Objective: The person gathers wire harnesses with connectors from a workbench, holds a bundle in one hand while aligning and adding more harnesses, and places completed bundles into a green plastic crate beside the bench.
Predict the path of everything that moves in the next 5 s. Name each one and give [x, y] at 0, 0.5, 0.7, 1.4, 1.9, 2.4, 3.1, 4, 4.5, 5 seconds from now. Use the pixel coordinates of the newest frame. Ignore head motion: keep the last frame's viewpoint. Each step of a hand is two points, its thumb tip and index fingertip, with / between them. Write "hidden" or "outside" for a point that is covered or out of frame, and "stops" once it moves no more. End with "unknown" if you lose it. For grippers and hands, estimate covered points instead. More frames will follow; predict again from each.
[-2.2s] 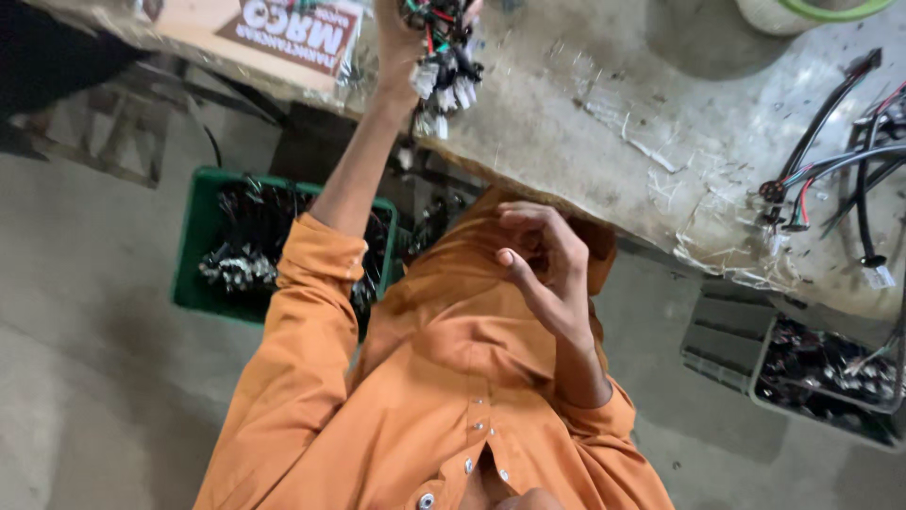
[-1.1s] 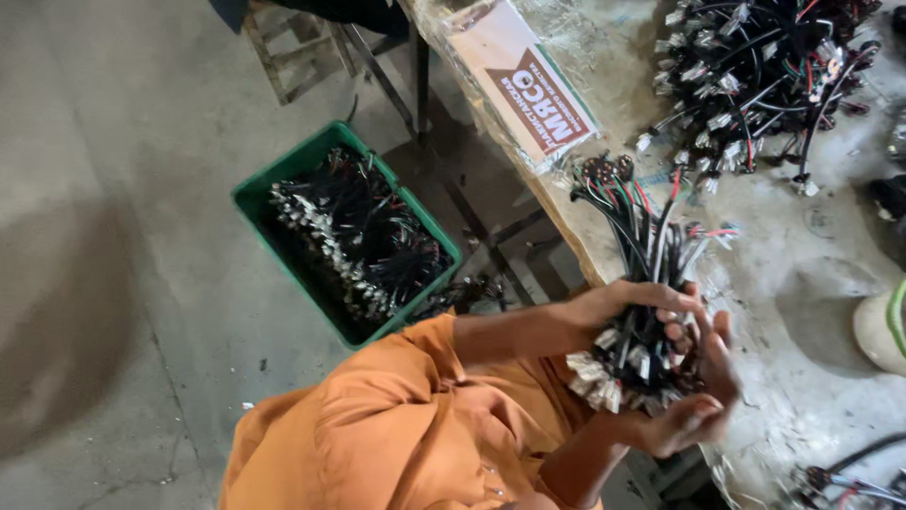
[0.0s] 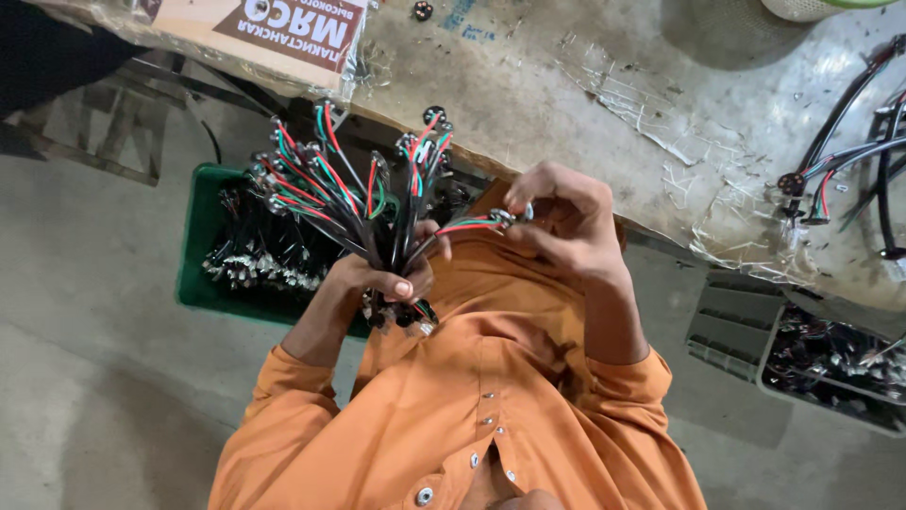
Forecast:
bundle of black wire harnesses: [375, 234] [369, 225] [359, 224] [355, 233] [345, 233] [321, 234] [354, 273] [341, 270] [373, 271] [360, 262]
left hand: [404, 294]/[444, 254] [388, 259]/[402, 228] [393, 269]/[400, 246] [369, 282]/[406, 233] [379, 283]/[412, 242] [353, 280]/[383, 233] [360, 334]/[392, 306] [376, 319]/[387, 271] [391, 341]/[404, 318] [403, 311]/[413, 273]
right hand: [509, 230]/[516, 208] [514, 240]/[527, 236] [510, 233]/[521, 220] [554, 252]/[568, 227] [482, 233]/[466, 190] [492, 201]/[490, 176] [433, 191]/[417, 169] [483, 225]/[493, 209] [463, 205]/[446, 193] [442, 231]/[454, 168]

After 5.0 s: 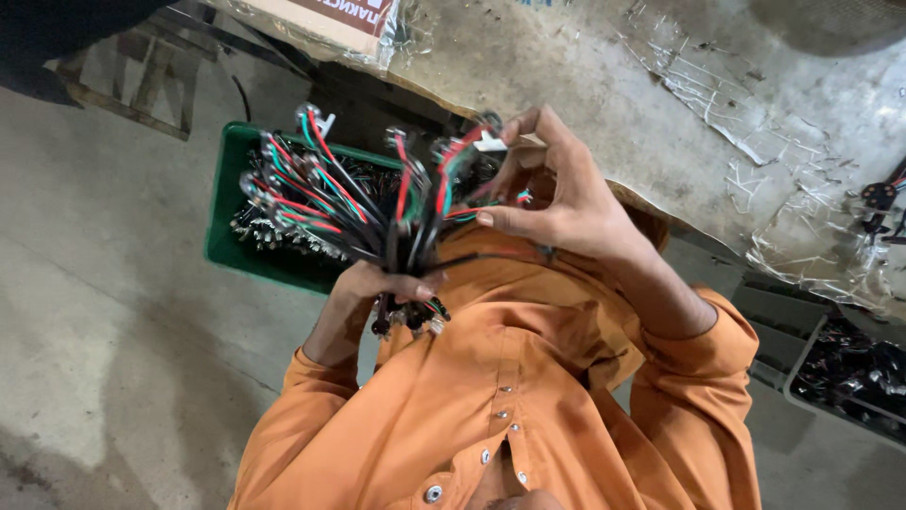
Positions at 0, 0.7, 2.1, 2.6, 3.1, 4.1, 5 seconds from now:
bundle of black wire harnesses: [394, 241] [405, 229] [404, 226] [412, 222] [398, 223] [387, 221] [418, 226]
left hand: [434, 296]/[446, 257] [423, 305]/[461, 258] [443, 284]/[465, 232] [462, 272]/[479, 211] [435, 273]/[458, 217] [433, 266]/[453, 200] [451, 273]/[474, 243]
right hand: [484, 219]/[503, 151] [506, 190]/[476, 154] [551, 190]/[551, 165] [539, 226]/[545, 205] [541, 196]/[540, 171] [547, 173]/[558, 162] [533, 203]/[540, 180]

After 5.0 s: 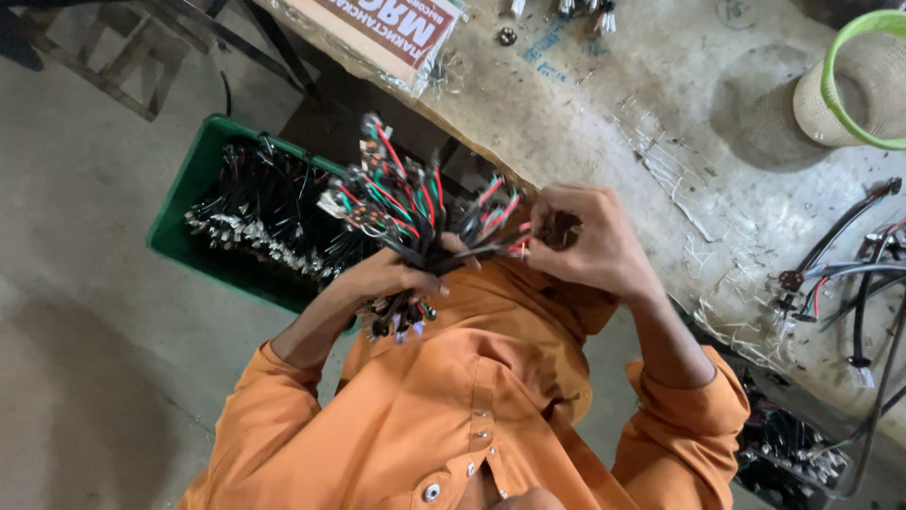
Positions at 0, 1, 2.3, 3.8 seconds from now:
bundle of black wire harnesses: [418, 248] [431, 256] [452, 237] [450, 246]
left hand: [442, 296]/[467, 272] [450, 310]/[478, 283] [476, 281]/[488, 259] [466, 290]/[481, 266]
right hand: [534, 243]/[542, 224] [518, 222]/[529, 203] [519, 212]/[513, 166] [542, 207]/[542, 214]

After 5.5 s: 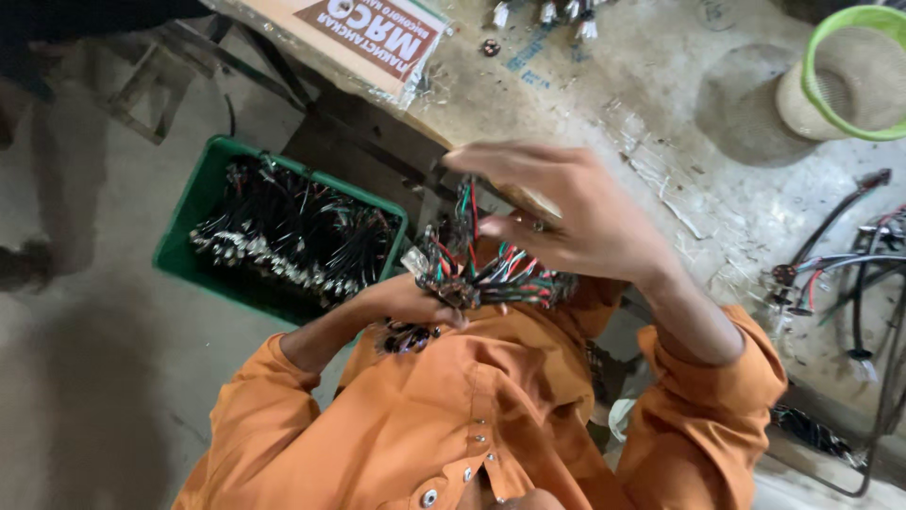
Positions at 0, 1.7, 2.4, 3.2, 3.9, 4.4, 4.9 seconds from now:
bundle of black wire harnesses: [460, 276] [530, 253] [471, 272] [467, 273] [466, 267] [474, 267] [484, 287]
left hand: [462, 325]/[466, 311] [548, 306]/[543, 302] [486, 320]/[520, 263] [485, 320]/[511, 252] [488, 312]/[513, 268] [488, 309]/[497, 274] [497, 329]/[512, 294]
right hand: [494, 228]/[471, 168] [586, 310]/[599, 304] [588, 282]/[618, 275] [526, 277]/[540, 268] [545, 265]/[549, 237] [520, 262]/[554, 199] [570, 218]/[584, 230]

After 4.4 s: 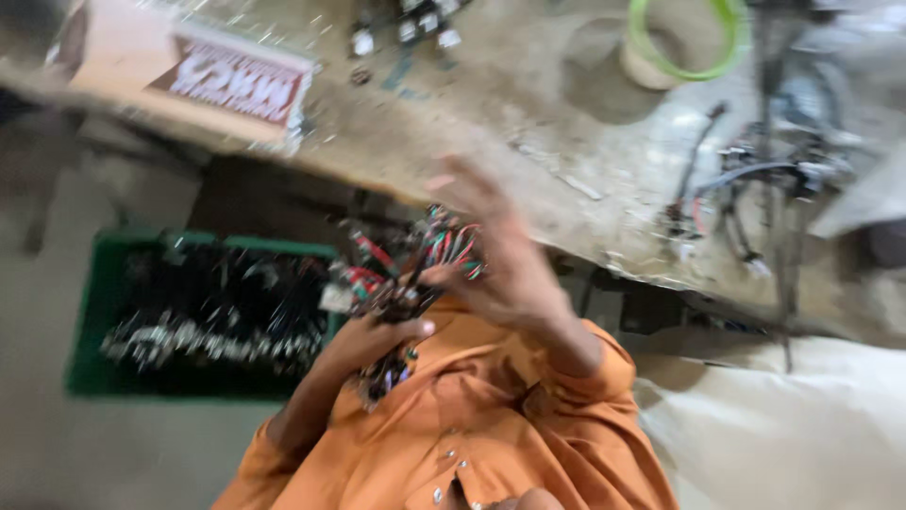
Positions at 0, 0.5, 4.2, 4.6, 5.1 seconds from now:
bundle of black wire harnesses: [403, 290] [418, 307] hidden [386, 286] [390, 287]
left hand: [429, 327]/[428, 290] [443, 343]/[447, 305] unknown
right hand: [430, 278]/[441, 210] [474, 218]/[490, 225] [478, 341]/[482, 309] [424, 295]/[427, 289] [432, 294]/[437, 292]

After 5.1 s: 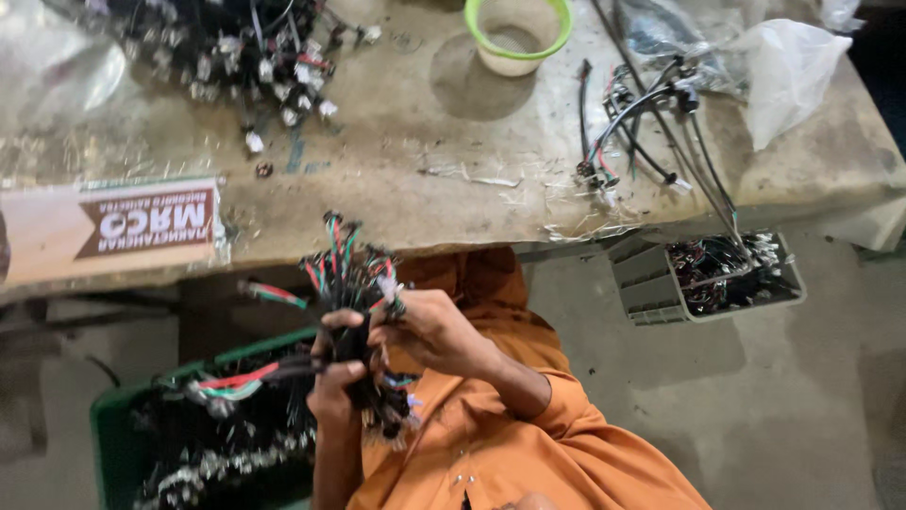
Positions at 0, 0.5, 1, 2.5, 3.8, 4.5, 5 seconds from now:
bundle of black wire harnesses: [347, 347] [327, 312] [212, 355] [287, 341] [364, 307] [356, 294] [344, 296]
single black wire harness with white connector: [382, 323] [370, 352] [421, 332] [425, 179] hidden hidden hidden
left hand: [368, 356]/[356, 321] [359, 303]/[332, 286] [226, 321]/[179, 323] [327, 342]/[286, 334] [408, 316]/[398, 295] [376, 316]/[379, 296] [373, 308]/[373, 280]
right hand: [375, 337]/[379, 333] [366, 363]/[372, 351] [449, 324]/[442, 321] [469, 233]/[473, 222] [376, 242]/[368, 237] [412, 262]/[400, 253] [381, 244]/[350, 228]

